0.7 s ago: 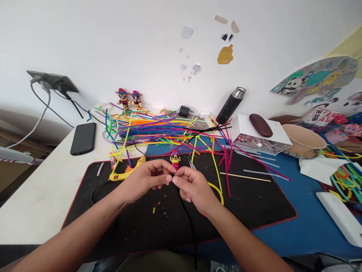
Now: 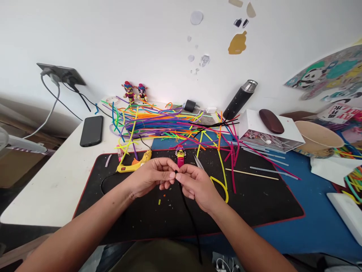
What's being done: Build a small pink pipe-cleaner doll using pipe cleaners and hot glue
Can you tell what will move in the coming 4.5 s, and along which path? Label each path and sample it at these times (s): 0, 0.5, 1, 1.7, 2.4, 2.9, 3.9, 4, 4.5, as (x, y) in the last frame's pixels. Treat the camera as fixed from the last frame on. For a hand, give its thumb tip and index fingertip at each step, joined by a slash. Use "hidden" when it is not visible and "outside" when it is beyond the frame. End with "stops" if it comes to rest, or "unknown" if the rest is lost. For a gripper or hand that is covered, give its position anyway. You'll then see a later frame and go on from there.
long black pipe cleaner: (190, 215) (185, 217) (183, 217) (182, 210) (185, 209) (185, 211) (181, 216) stops
left hand: (177, 175)/(176, 172) (176, 175)/(172, 174) (175, 172)/(171, 172) (181, 172)/(177, 171) (182, 169)/(178, 171) (179, 169)/(176, 170) stops

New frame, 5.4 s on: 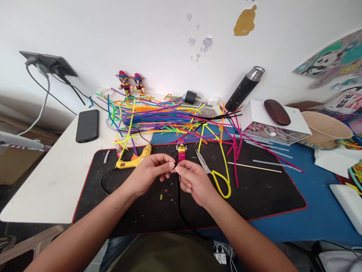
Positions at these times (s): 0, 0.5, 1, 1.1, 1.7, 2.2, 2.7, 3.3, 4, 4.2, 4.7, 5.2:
long black pipe cleaner: (180, 211) (179, 211) (179, 211) (179, 211) (178, 211) (179, 208) (187, 193) (186, 191) (189, 190) (189, 191) (194, 196) (194, 196)
tiny black pipe-cleaner piece: hidden hidden hidden hidden hidden (171, 162) (167, 158) (172, 160) (175, 162) (176, 162) (179, 163) (180, 163)
left hand: (179, 164)/(175, 167) (177, 165)/(174, 168) (177, 165)/(174, 169) (177, 165)/(174, 169) (177, 165)/(174, 168) (173, 162)/(170, 165) (170, 161)/(166, 164) (174, 162)/(171, 165) (177, 162)/(173, 165) (178, 163)/(174, 166) (181, 163)/(177, 166) (183, 163)/(178, 167)
right hand: (175, 166)/(176, 172) (176, 167)/(176, 173) (176, 166)/(176, 173) (176, 166)/(176, 173) (176, 167)/(176, 172) (179, 164)/(179, 169) (195, 150)/(195, 154) (196, 150)/(198, 154) (203, 149)/(204, 151) (204, 149)/(206, 154) (185, 164)/(186, 164) (181, 166)/(182, 166)

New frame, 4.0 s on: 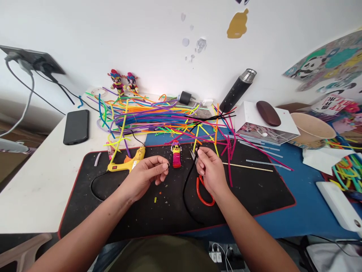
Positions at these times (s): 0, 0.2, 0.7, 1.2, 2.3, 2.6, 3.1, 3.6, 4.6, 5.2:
tiny black pipe-cleaner piece: (169, 164) (170, 164) (173, 165) (174, 165) (173, 169) (172, 170) (172, 170) (170, 172) (95, 155) hidden
left hand: (171, 165)/(167, 168) (172, 165)/(168, 168) (175, 165)/(171, 168) (177, 165)/(172, 169) (177, 169)/(171, 174) (175, 170)/(171, 175) (175, 168)/(170, 175) (170, 175)/(169, 174) (91, 157)/(94, 159) (97, 158)/(102, 160)
right hand: (197, 150)/(198, 152) (198, 151)/(200, 155) (180, 166)/(181, 166) (176, 168)/(176, 168) (175, 170)/(174, 172) (174, 171)/(174, 173) (174, 171)/(174, 173) (171, 172)/(172, 174) (105, 153)/(110, 160) (104, 147)/(115, 151)

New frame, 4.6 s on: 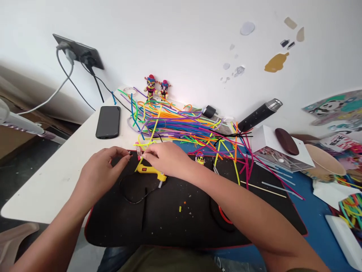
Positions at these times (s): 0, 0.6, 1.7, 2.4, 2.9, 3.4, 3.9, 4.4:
tiny black pipe-cleaner piece: (130, 154) hidden hidden (167, 177) (182, 184) (201, 161) (222, 136) (225, 140)
pink lighter: (139, 152) (137, 151) (136, 148) (183, 179) (186, 187) (204, 184) (226, 156) (223, 163)
right hand: (145, 156)/(146, 162) (136, 147)/(143, 152) (128, 151)/(131, 150) (188, 177)/(188, 179) (180, 191)/(185, 193) (205, 171)/(202, 179) (230, 147)/(216, 157) (229, 149)/(209, 159)

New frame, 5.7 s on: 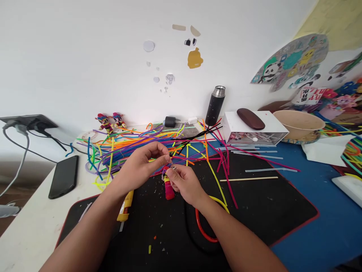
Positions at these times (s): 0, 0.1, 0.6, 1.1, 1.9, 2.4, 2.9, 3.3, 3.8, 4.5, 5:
tiny black pipe-cleaner piece: (170, 158) (171, 158) (172, 159) (173, 162) (174, 163) (175, 164) (171, 162) stops
pink lighter: (174, 171) (175, 170) (178, 169) (178, 169) (178, 168) (177, 169) (178, 166) (174, 169) (182, 159) stops
left hand: (172, 156)/(168, 158) (172, 156)/(167, 159) (174, 159)/(169, 161) (176, 161)/(172, 164) (176, 163)/(174, 166) (177, 165)/(174, 167) (172, 162)/(170, 165) (170, 160)/(168, 162) (169, 160)/(167, 162) (168, 162)/(169, 162) (171, 159)/(167, 164)
right hand: (166, 169)/(173, 181) (167, 168)/(176, 180) (169, 164)/(177, 179) (167, 165)/(177, 180) (169, 166)/(178, 180) (168, 167)/(177, 180) (170, 164)/(179, 177) (166, 168)/(174, 176) (177, 157)/(177, 165) (173, 160)/(178, 165) (173, 160)/(177, 166)

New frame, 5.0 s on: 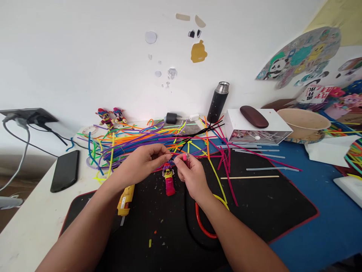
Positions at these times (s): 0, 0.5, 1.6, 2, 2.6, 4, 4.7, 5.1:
pink lighter: (184, 159) (184, 159) (176, 162) (175, 166) (178, 168) (178, 168) (182, 160) (186, 158)
right hand: (175, 157)/(178, 163) (174, 157)/(177, 164) (174, 160)/(171, 173) (168, 165)/(175, 177) (168, 165)/(176, 177) (167, 165)/(175, 177) (175, 157)/(182, 171) (178, 154)/(181, 164)

